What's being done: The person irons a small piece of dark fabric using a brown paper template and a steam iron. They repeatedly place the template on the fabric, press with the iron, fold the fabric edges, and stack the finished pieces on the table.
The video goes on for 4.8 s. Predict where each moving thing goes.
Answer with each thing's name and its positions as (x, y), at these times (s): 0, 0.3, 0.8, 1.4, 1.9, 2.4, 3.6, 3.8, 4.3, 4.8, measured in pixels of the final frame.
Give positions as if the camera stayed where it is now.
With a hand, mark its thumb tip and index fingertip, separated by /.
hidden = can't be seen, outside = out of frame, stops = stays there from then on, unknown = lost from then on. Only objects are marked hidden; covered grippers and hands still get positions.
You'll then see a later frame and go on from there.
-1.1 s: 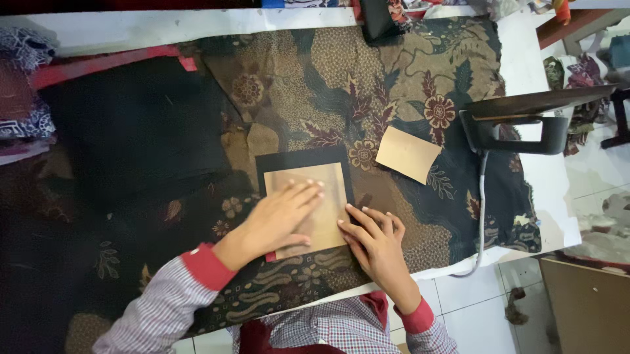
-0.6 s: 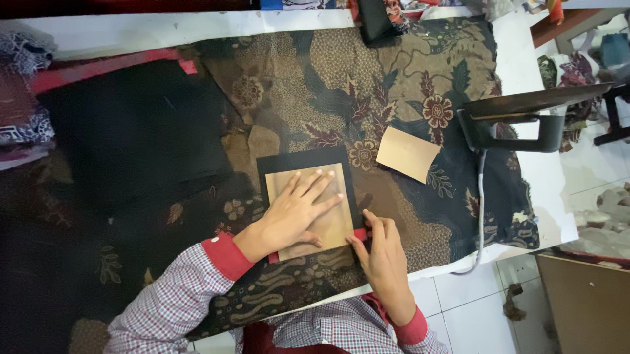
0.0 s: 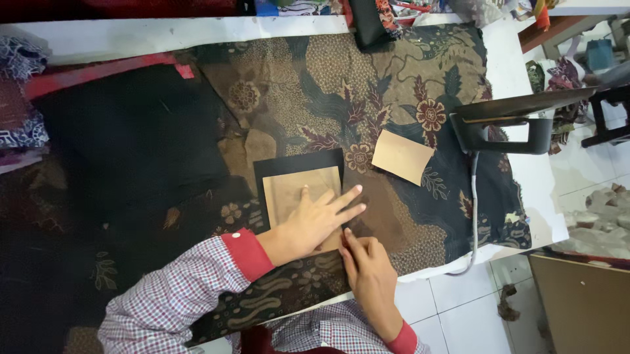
black steam iron: (505, 122) (505, 122) (510, 123) (373, 256) (355, 222) (351, 225) (487, 120) stops
small brown paper piece: (402, 157) (402, 157) (402, 157) (402, 157) (402, 157) (402, 157) (400, 162) (401, 155) (350, 197) (372, 131)
left hand: (317, 243)/(356, 204) (317, 246)/(348, 215) (316, 247)/(342, 218) (317, 248)/(339, 220) (309, 239)/(326, 194) (305, 236)/(328, 187) (310, 224)/(332, 196) (309, 229)/(332, 195) (306, 236)/(323, 181) (304, 234)/(301, 196)
right hand: (343, 250)/(348, 230) (356, 259)/(360, 237) (508, 145)/(527, 140) (382, 242)/(404, 239) (364, 206)/(387, 206) (357, 206)/(380, 205) (399, 186)/(413, 155) (398, 183)/(387, 154) (353, 218)/(335, 195) (365, 150)/(351, 129)

